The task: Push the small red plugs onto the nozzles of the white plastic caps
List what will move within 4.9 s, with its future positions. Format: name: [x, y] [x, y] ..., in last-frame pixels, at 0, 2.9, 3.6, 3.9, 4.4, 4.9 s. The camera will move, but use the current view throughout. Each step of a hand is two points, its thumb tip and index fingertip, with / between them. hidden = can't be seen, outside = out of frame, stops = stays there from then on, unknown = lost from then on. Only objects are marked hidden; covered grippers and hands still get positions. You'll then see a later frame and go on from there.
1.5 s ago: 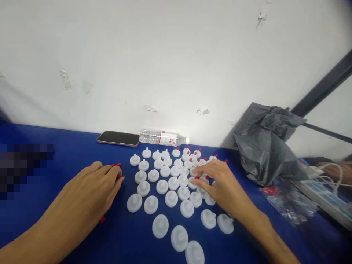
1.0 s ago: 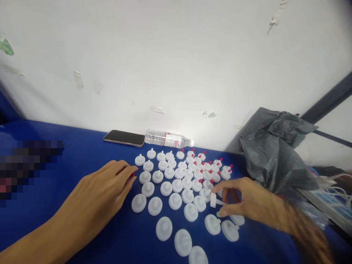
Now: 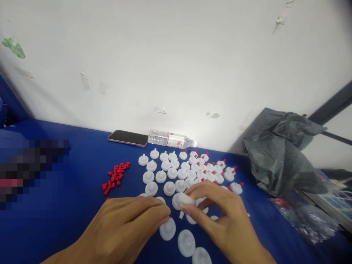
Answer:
white plastic nozzle cap: [185, 202] hidden [221, 207] stops
white plastic nozzle cap: [207, 195] [207, 195] [207, 195] [208, 194] [210, 184] [203, 188]
left hand: [159, 217]/[170, 219] [136, 173]/[136, 180] [122, 169]/[124, 170] [120, 171]/[118, 176] [114, 165]/[115, 172] [113, 169]/[115, 178]

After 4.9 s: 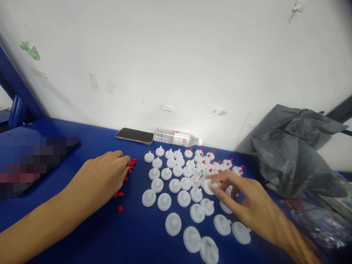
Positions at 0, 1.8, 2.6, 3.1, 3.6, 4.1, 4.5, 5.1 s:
white plastic nozzle cap: [209, 186] [202, 188] [189, 212] [180, 231] [192, 205] [211, 195] stops
white plastic nozzle cap: [207, 207] [207, 207] [207, 207] [207, 207] [207, 207] [207, 207] [207, 207] [211, 193]
small red plug: hidden hidden [182, 222] [181, 255] [202, 210] [215, 189] [215, 194] [215, 194]
left hand: [121, 165]/[123, 173] [160, 184]/[167, 184] [177, 223]/[189, 200] unknown
right hand: [213, 188]/[208, 188] [203, 192]/[196, 180] [191, 212]/[182, 204] [186, 245]/[173, 226] [201, 210]/[193, 204] [215, 189]/[214, 194] [216, 194]/[211, 193] [216, 190]/[219, 197]

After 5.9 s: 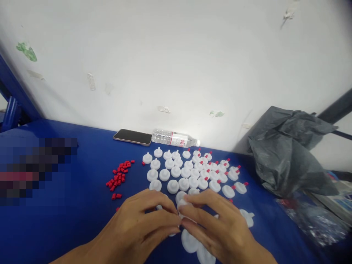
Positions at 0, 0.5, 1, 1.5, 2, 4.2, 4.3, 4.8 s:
white plastic nozzle cap: [186, 210] [180, 228] [183, 224] [209, 213] [203, 212] stops
white plastic nozzle cap: [194, 192] [194, 192] [194, 192] [194, 192] [194, 192] [185, 214] [185, 213] [205, 184]
small red plug: hidden [179, 258] [190, 243] [210, 205] stops
small red plug: [143, 164] [143, 164] [143, 164] hidden hidden [170, 208] [170, 208] [204, 182]
left hand: [180, 224]/[183, 224] outside/[180, 202] [168, 226]/[176, 188] [141, 166]/[148, 163] [140, 167]/[147, 164] [166, 204]/[171, 216] [167, 202]/[173, 214] [167, 205]/[163, 205]
right hand: [186, 219]/[181, 212] [176, 242]/[171, 244] [190, 234]/[181, 231] [208, 207]/[214, 215] [206, 199]/[204, 203] [191, 233]/[183, 239] [189, 228]/[179, 232] [207, 184]/[200, 181]

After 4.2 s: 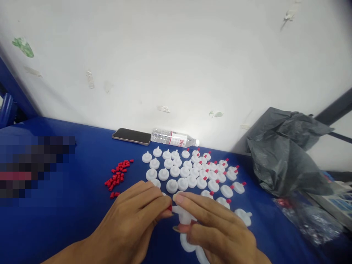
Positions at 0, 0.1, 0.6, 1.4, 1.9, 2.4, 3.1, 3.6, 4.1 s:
white plastic nozzle cap: [184, 214] [185, 213] [204, 184] [191, 194] [191, 194] [191, 194] [191, 194] hidden hidden
white plastic nozzle cap: hidden hidden hidden [154, 218] [160, 208] [156, 213] [184, 227] [186, 207] [189, 210]
small red plug: [170, 208] [170, 208] [203, 182] hidden hidden hidden hidden hidden hidden
left hand: [165, 204]/[171, 216] [167, 203]/[173, 214] [166, 205]/[163, 205] [163, 218]/[164, 222] [143, 223]/[161, 222] [159, 216]/[160, 214] [172, 224]/[173, 233] unknown
right hand: [190, 233]/[182, 239] [188, 228]/[178, 232] [206, 184]/[199, 181] [197, 198]/[193, 202] [194, 206]/[187, 211] [193, 208]/[187, 211] [181, 233]/[173, 219] [192, 208]/[179, 199] [191, 217]/[181, 197]

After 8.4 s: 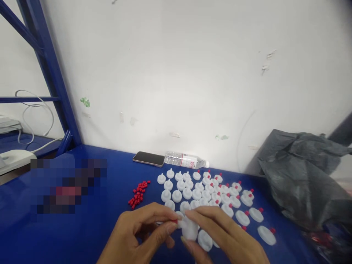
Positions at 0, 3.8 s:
left hand: [178, 225]/[179, 224] [156, 189]/[161, 191]

